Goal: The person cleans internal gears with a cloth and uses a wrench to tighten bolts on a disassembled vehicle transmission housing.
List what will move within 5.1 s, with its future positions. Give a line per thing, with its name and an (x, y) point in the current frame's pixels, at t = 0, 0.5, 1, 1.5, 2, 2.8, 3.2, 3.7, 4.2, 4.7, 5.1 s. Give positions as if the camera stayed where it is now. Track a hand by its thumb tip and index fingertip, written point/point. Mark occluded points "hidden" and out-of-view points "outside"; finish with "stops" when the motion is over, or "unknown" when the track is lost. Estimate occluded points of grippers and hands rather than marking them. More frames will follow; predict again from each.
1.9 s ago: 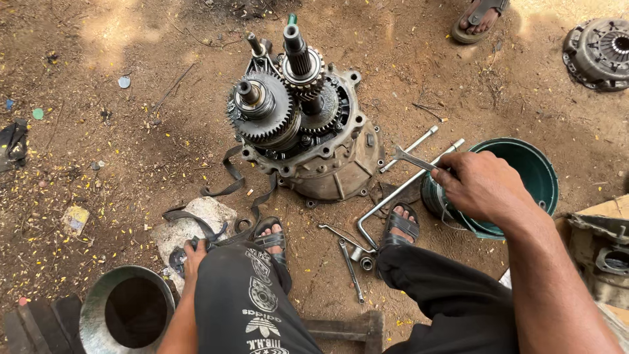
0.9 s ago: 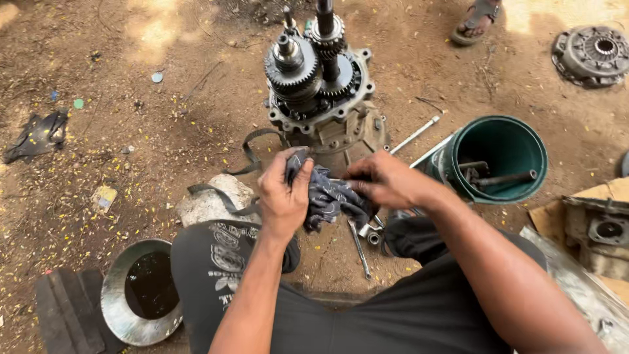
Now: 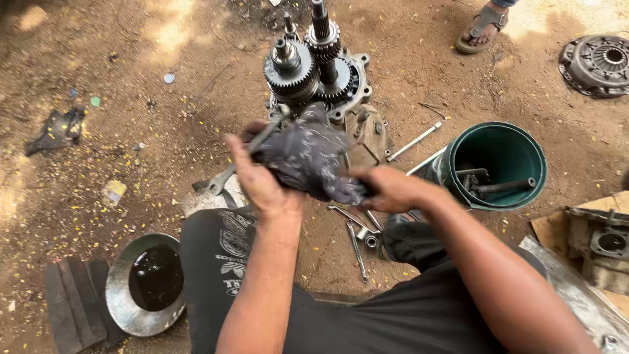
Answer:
dark patterned cloth: (308, 157) (381, 161) (336, 179) (348, 172) (329, 213) (345, 166) (406, 120) (374, 131) (376, 119) (373, 107) (400, 124)
silver combination wrench: (248, 150) (283, 189) (331, 183) (337, 185) (335, 182) (332, 176) (356, 137) (357, 129) (359, 126) (352, 121) (371, 125)
left hand: (223, 138)/(259, 128) (311, 180)/(318, 193) (311, 193)/(312, 190) (313, 199)/(317, 198) (311, 218)/(307, 217) (315, 191)/(316, 190) (362, 144)/(341, 164) (361, 137)/(347, 155) (368, 129)/(359, 148) (361, 119)/(364, 141) (379, 126)/(378, 156)
right hand: (353, 213)/(341, 176) (426, 86)/(415, 84) (341, 138)/(346, 132) (331, 123)/(341, 113) (312, 159)/(314, 159) (370, 118)/(370, 115) (450, 71)/(460, 59) (378, 94)/(382, 90) (374, 82)/(384, 72) (374, 51)/(393, 49) (408, 71)/(423, 73)

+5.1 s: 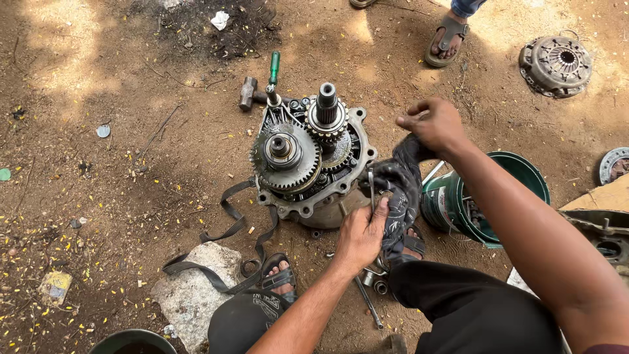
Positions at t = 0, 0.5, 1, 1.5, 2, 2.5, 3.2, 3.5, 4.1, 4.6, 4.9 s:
dark patterned cloth: (401, 187) (388, 201) (380, 190) (365, 161) (377, 168) (375, 148) (384, 166) (387, 162) (372, 166) (369, 154) (367, 160)
silver combination wrench: (372, 197) (382, 204) (370, 201) (347, 177) (363, 182) (362, 182) (370, 191) (362, 188) (355, 186) (341, 192) (343, 195)
left hand: (384, 202)/(384, 229) (394, 210)/(389, 237) (383, 204)/(379, 212) (361, 176)/(367, 204) (378, 186)/(383, 207) (377, 188)/(379, 209) (386, 196)/(386, 223) (379, 193)/(386, 212) (370, 194)/(380, 212) (354, 194)/(360, 211) (356, 199)/(367, 212)
right hand: (398, 122)/(414, 121) (363, 151)/(363, 138) (360, 141)/(366, 134) (354, 91)/(352, 94) (334, 111)/(326, 106) (367, 84)/(366, 79) (379, 128)/(359, 104) (396, 103)/(387, 93) (336, 112)/(346, 102) (357, 81)/(363, 80) (336, 100)/(333, 98)

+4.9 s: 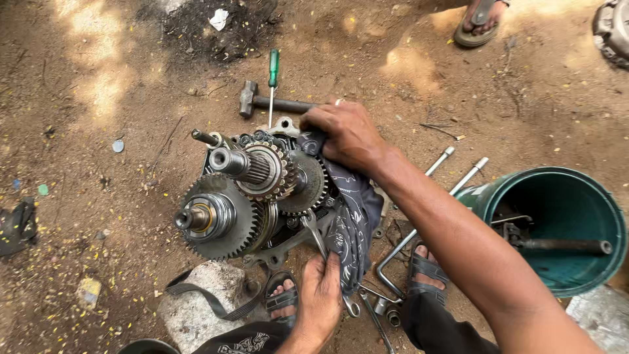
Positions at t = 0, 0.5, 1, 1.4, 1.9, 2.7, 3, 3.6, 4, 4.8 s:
dark patterned cloth: (351, 205) (350, 198) (350, 187) (343, 193) (364, 185) (353, 214) (351, 220) (348, 239) (338, 242) (317, 347)
silver combination wrench: (321, 248) (325, 249) (325, 247) (324, 244) (333, 247) (337, 245) (334, 247) (338, 272) (328, 290) (259, 256)
left hand: (336, 255)/(351, 269) (340, 250)/(349, 266) (339, 252)/(350, 269) (340, 249)/(352, 269) (349, 255)/(356, 276) (354, 254)/(358, 271) (350, 255)/(356, 275) (343, 287)/(347, 302) (331, 306)/(334, 316) (273, 288)/(264, 278)
right hand: (312, 125)/(305, 125) (314, 127)/(308, 112) (331, 98)/(327, 80) (296, 117)/(294, 109) (378, 98)/(360, 90) (315, 124)/(309, 118) (319, 123)/(318, 114) (316, 157)/(323, 145) (312, 164)/(323, 143) (387, 335)/(380, 307)

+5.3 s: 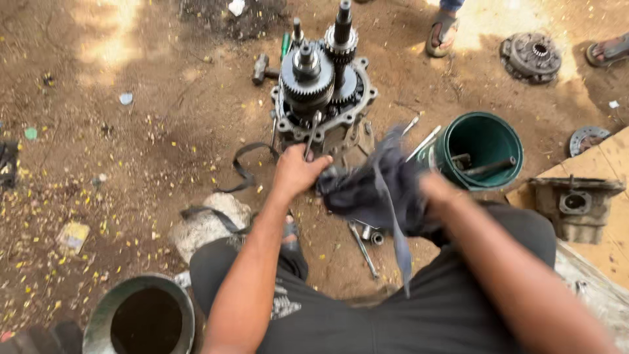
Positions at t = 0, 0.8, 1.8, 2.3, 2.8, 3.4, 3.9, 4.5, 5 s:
dark patterned cloth: (378, 192) (373, 184) (393, 180) (371, 203) (361, 200) (329, 186) (326, 193) (328, 205) (324, 232)
silver combination wrench: (311, 138) (373, 171) (342, 168) (354, 183) (358, 183) (362, 183) (392, 162) (358, 198) (342, 281)
left hand: (329, 159)/(312, 162) (383, 173)/(398, 150) (351, 183)/(375, 180) (370, 181)/(377, 158) (376, 218)/(358, 180) (329, 175)/(322, 167) (291, 176)/(281, 166) (326, 203)/(336, 198) (356, 217)/(364, 208)
right hand: (401, 182)/(397, 180) (380, 170)/(381, 156) (351, 196)/(353, 173) (381, 156)/(378, 163) (369, 169)/(361, 167) (347, 199)/(348, 160) (366, 185)/(376, 181) (331, 229)/(313, 203) (346, 301)/(303, 284)

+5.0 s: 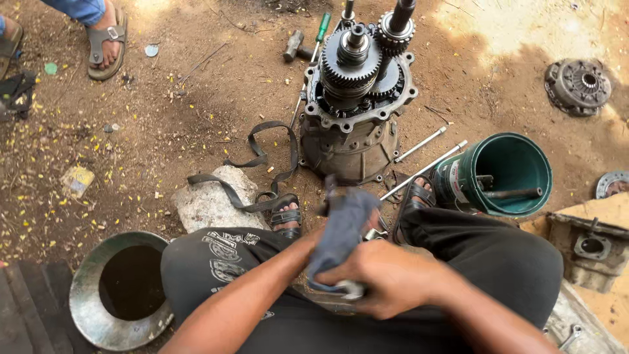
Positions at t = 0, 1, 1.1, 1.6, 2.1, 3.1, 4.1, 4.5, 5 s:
dark patterned cloth: (341, 231) (406, 190) (407, 195) (332, 192) (344, 152) (345, 154) (344, 145) (343, 147) (335, 161)
silver combination wrench: (354, 285) (505, 171) (508, 171) (491, 159) (488, 164) (434, 217) (432, 228) (427, 227) (421, 227)
left hand: (375, 222)/(384, 214) (357, 225)/(373, 208) (352, 238)/(374, 220) (340, 190)/(347, 176) (338, 128)/(333, 144) (334, 130)/(339, 134) (335, 127)/(339, 145) (335, 125)/(340, 137) (320, 140)/(324, 147)
right hand: (355, 306)/(312, 281) (505, 133)/(521, 118) (519, 134)/(529, 118) (453, 153)/(462, 137) (456, 159)/(461, 152) (401, 214)/(400, 196) (392, 230)/(387, 208) (390, 232)/(384, 210) (382, 233)/(377, 210)

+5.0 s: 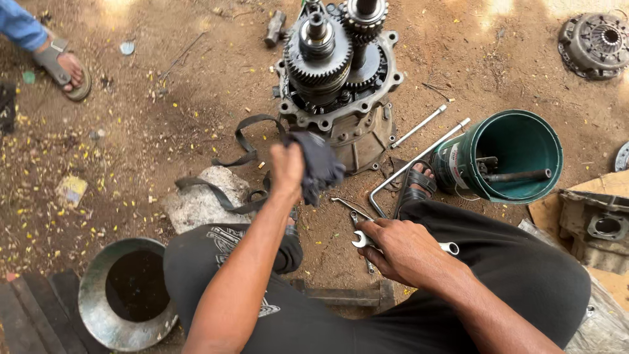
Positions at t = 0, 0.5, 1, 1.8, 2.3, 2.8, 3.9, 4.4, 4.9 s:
dark patterned cloth: (316, 165) (298, 133) (294, 124) (295, 126) (301, 125) (279, 131) (282, 131) (278, 103) (240, 85)
left hand: (299, 144)/(304, 151) (285, 114)/(281, 115) (275, 109)/(279, 121) (269, 108)/(278, 115) (280, 113)/(280, 111) (255, 119)/(268, 119) (283, 109)/(264, 95) (274, 66)/(258, 73) (219, 61)/(211, 69)
right hand: (362, 253)/(359, 225) (362, 252)/(359, 225) (363, 253)/(360, 227) (359, 253)/(363, 237) (357, 252)/(362, 233) (357, 253)/(360, 232) (360, 256)/(357, 231) (363, 248)/(358, 222) (366, 238)/(366, 224)

